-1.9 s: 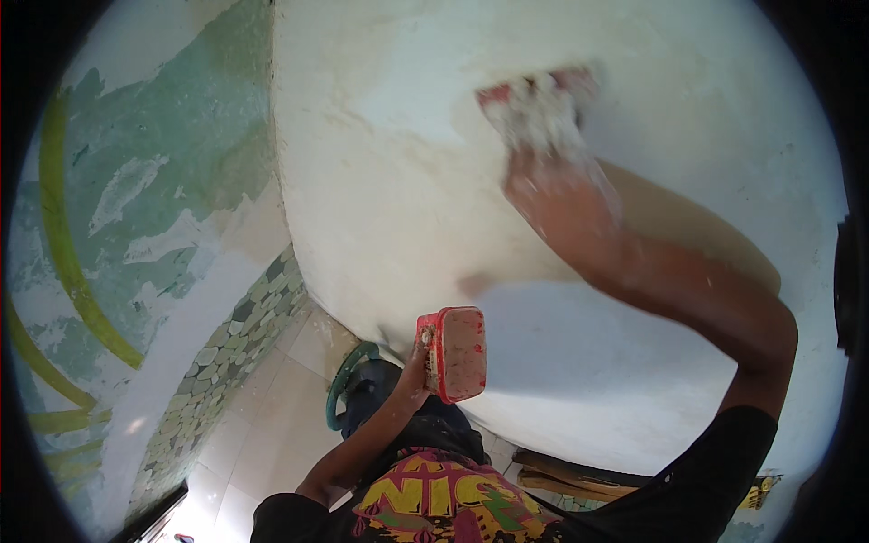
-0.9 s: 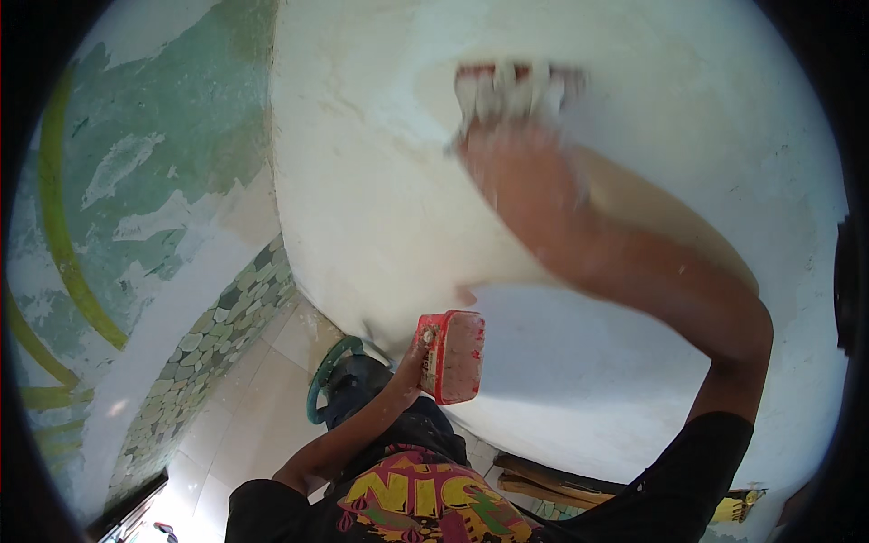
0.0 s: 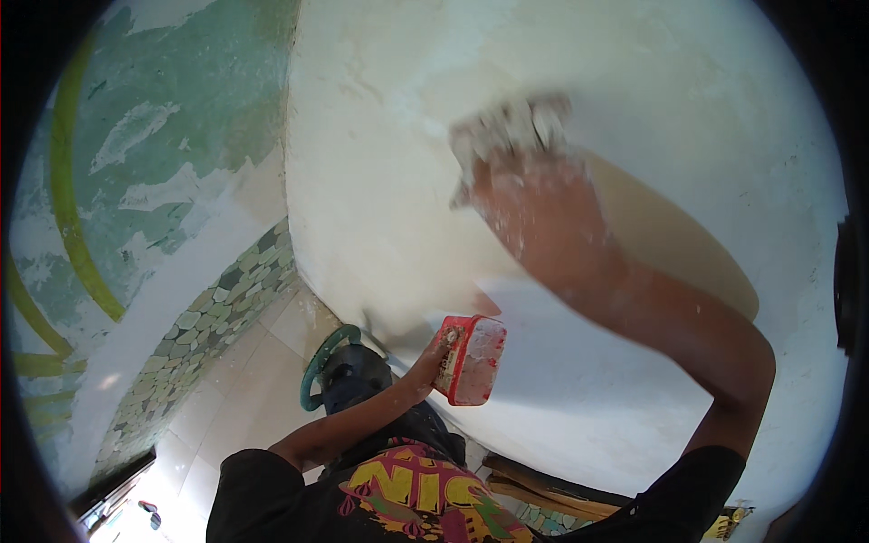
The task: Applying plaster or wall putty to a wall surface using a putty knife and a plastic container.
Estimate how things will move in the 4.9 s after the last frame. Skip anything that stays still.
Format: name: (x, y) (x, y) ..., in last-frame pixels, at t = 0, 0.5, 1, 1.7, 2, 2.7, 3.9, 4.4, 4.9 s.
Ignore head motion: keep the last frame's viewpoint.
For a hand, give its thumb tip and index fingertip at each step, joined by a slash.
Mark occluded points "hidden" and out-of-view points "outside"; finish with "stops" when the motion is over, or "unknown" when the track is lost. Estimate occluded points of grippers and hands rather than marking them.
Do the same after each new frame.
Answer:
red plastic putty container: (471, 360) (465, 360) (464, 361) (467, 362) (465, 359) (457, 354) (451, 359) stops
plaster-covered red putty scraper: (509, 133) (573, 151) (532, 156) (584, 179) (545, 63) (555, 171) (526, 128) (532, 112) (543, 132)
left hand: (448, 334)/(463, 331) (440, 334)/(456, 331) (440, 334)/(456, 331) (440, 336)/(457, 333) (434, 333)/(451, 330) (428, 330)/(447, 326) stops
right hand: (496, 195)/(485, 173) (552, 193)/(551, 187) (520, 224)/(521, 202) (567, 233)/(567, 230) (567, 113)/(539, 82) (565, 212)/(556, 191) (518, 180)/(513, 165) (515, 164)/(512, 144) (528, 191)/(530, 167)

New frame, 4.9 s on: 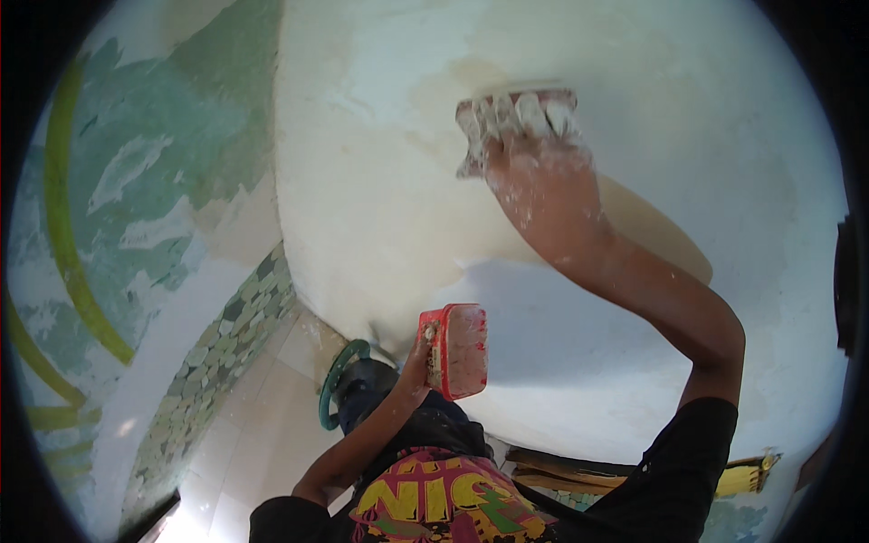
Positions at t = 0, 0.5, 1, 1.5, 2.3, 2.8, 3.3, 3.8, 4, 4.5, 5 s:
red plastic putty container: (456, 352) (459, 353) (471, 354) (477, 354) (528, 389) (510, 382) (496, 361) (486, 346) (494, 352) (509, 363) (514, 376)
plaster-covered red putty scraper: (515, 122) (614, 40) (548, 27) (543, 24) (659, 72) (667, 52) (675, 53) (700, 95) (632, 38) (536, 18) (684, 139)
left hand: (430, 331)/(448, 326) (434, 331)/(451, 328) (445, 329)/(460, 327) (454, 331)/(468, 329) (516, 355)/(523, 358) (495, 349)/(512, 356) (474, 328)/(504, 334) (462, 313)/(495, 317) (470, 316)/(495, 322) (489, 332)/(504, 339) (503, 341)/(520, 352)
right hand: (509, 177)/(507, 156) (608, 111)/(605, 79) (537, 87)/(525, 71) (556, 103)/(530, 72) (658, 134)/(659, 115) (681, 119)/(673, 95) (701, 109)/(691, 78) (695, 137)/(697, 104) (645, 98)/(639, 73) (667, 197)/(664, 162) (690, 214)/(690, 177)

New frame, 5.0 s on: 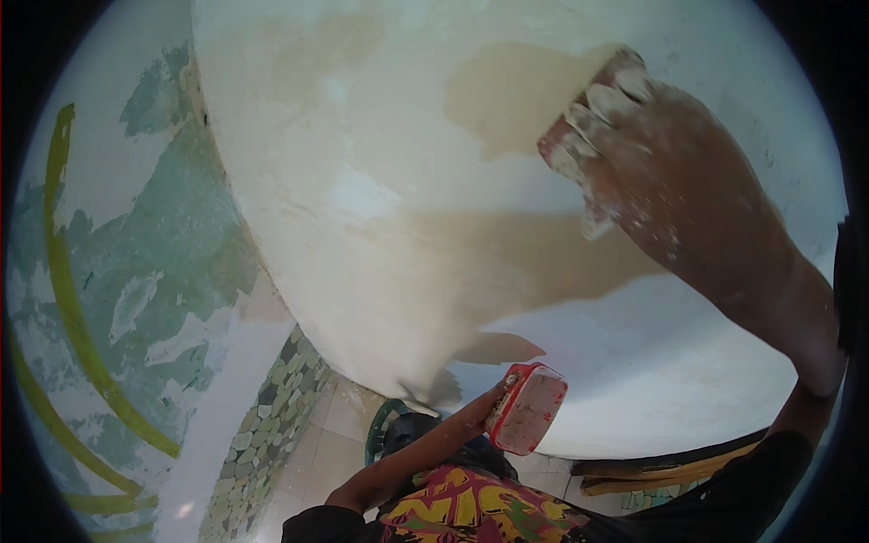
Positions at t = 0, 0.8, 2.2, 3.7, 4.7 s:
red plastic putty container: (527, 409) (499, 405) (502, 388) (445, 376) (480, 396)
plaster-covered red putty scraper: (593, 129) (711, 321) (602, 358) (452, 371) (480, 395)
left hand: (507, 379)/(530, 383) (487, 371)/(516, 382) (476, 358)/(512, 361) (435, 392)/(423, 357) (427, 388)/(425, 352)
right hand: (628, 215)/(615, 171) (701, 349)/(719, 335) (608, 384)/(608, 360) (480, 356)/(445, 361) (518, 362)/(487, 357)

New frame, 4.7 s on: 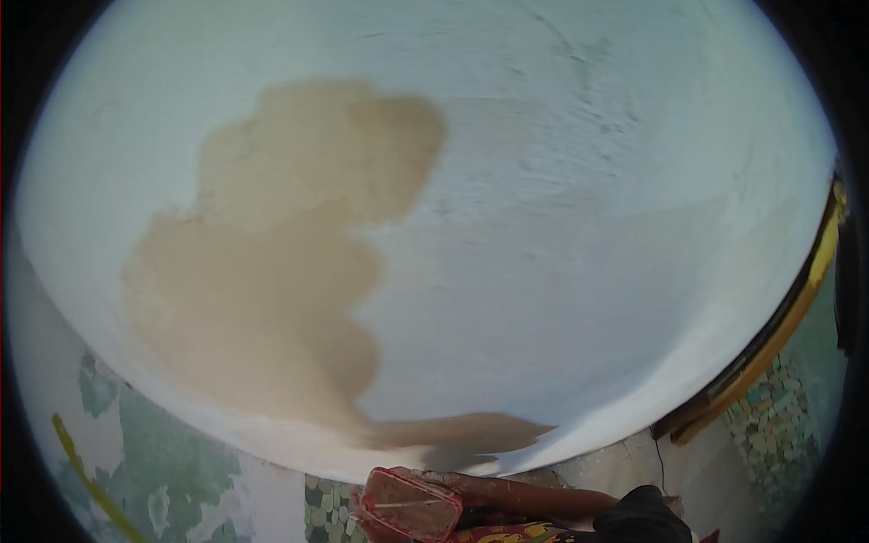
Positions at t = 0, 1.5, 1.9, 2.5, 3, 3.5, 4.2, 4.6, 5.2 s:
red plastic putty container: (411, 505) (498, 483) (500, 472) (489, 483) (469, 482) (466, 504) (459, 527) outside (528, 542)
plaster-covered red putty scraper: (407, 505) (479, 489) (481, 482) (459, 491) (449, 492) (454, 513) (458, 533) outside (535, 542)
right hand: (427, 467)/(407, 469) (518, 483)/(534, 466) (508, 479)/(514, 465) (495, 496)/(503, 497) (478, 490)/(487, 485) (485, 508)/(498, 498) (473, 530)/(484, 515) outside (539, 541)/(540, 533)

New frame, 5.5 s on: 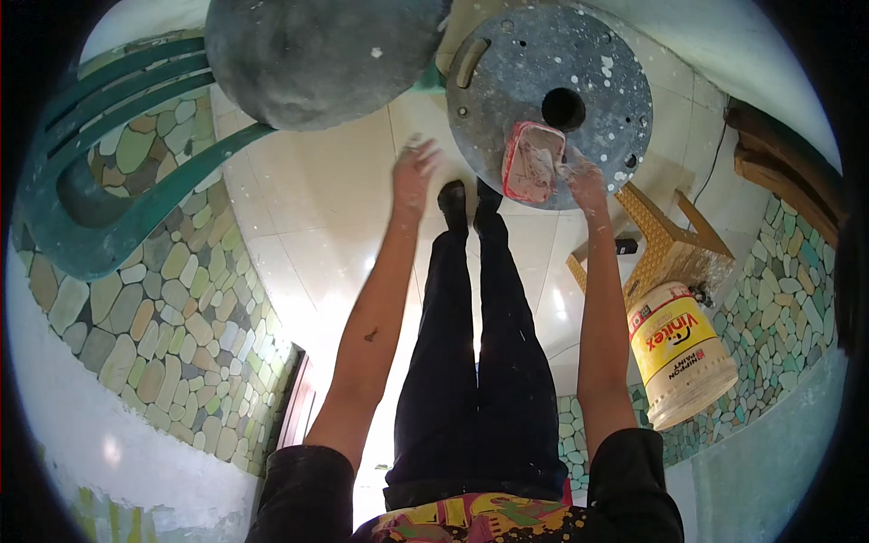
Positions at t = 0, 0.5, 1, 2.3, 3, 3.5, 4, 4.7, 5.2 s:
red plastic putty container: (532, 162) (532, 162) (532, 162) (532, 162) (532, 162) (532, 162) (532, 162) (532, 162) (597, 151)
plaster-covered red putty scraper: (539, 166) (539, 166) (539, 166) (539, 166) (539, 166) (539, 166) (539, 166) (539, 166) (593, 149)
green plastic chair: (163, 115) (164, 130) (167, 164) (234, 94) (234, 94) (193, 122) (211, 100) (208, 112) (208, 112)
dark round stool: (326, 45) (325, 49) (335, 87) (262, 105) (262, 105) (295, 89) (369, 71) (388, 74) (388, 74)
paint-spattered gray cable spool: (551, 106) (551, 106) (551, 106) (550, 85) (606, 75) stops
left hand: (414, 150)/(421, 135) (319, 103)/(346, 89) (312, 164)/(335, 139) (490, 134)/(466, 120) (445, 157)/(430, 153) (337, 182)/(331, 167) (426, 184)/(406, 171) (563, 138)/(548, 121) (589, 153)/(585, 139)
right hand: (558, 168)/(565, 155) (443, 29)/(431, 24) (432, 110)/(425, 100) (635, 105)/(635, 103) (645, 80)/(659, 66) (419, 78)/(431, 75) (477, 85)/(482, 75) (625, 143)/(642, 142) (618, 182)/(633, 167)

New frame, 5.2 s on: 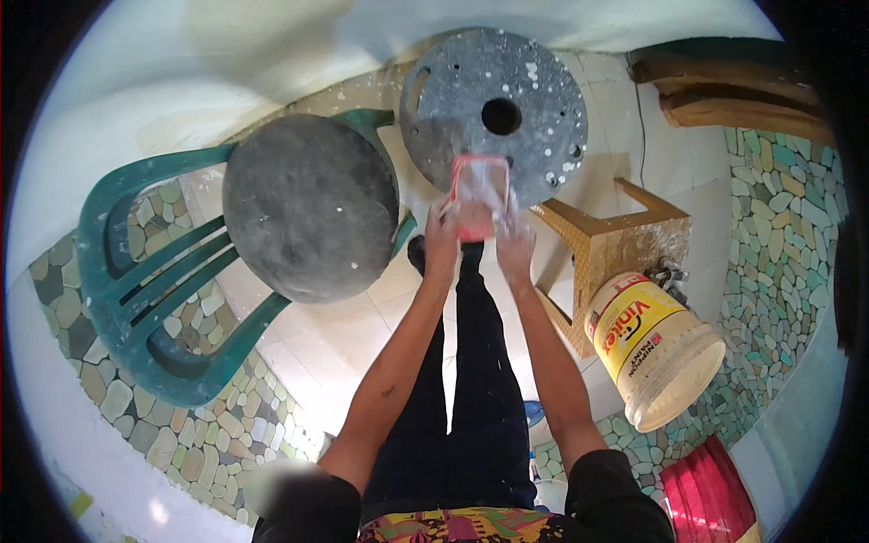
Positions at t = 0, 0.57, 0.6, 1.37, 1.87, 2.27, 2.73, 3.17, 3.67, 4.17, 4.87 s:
red plastic putty container: (479, 197) outside outside hidden hidden hidden hidden hidden hidden hidden hidden
plaster-covered red putty scraper: (486, 194) outside outside hidden hidden hidden hidden hidden hidden hidden hidden
left hand: (453, 207)/(453, 195) (346, 412)/(362, 377) (340, 411)/(361, 376) (162, 254)/(209, 174) unknown
right hand: (498, 216)/(512, 193) (446, 440)/(464, 408) (447, 450)/(467, 416) (222, 373)/(192, 204) unknown

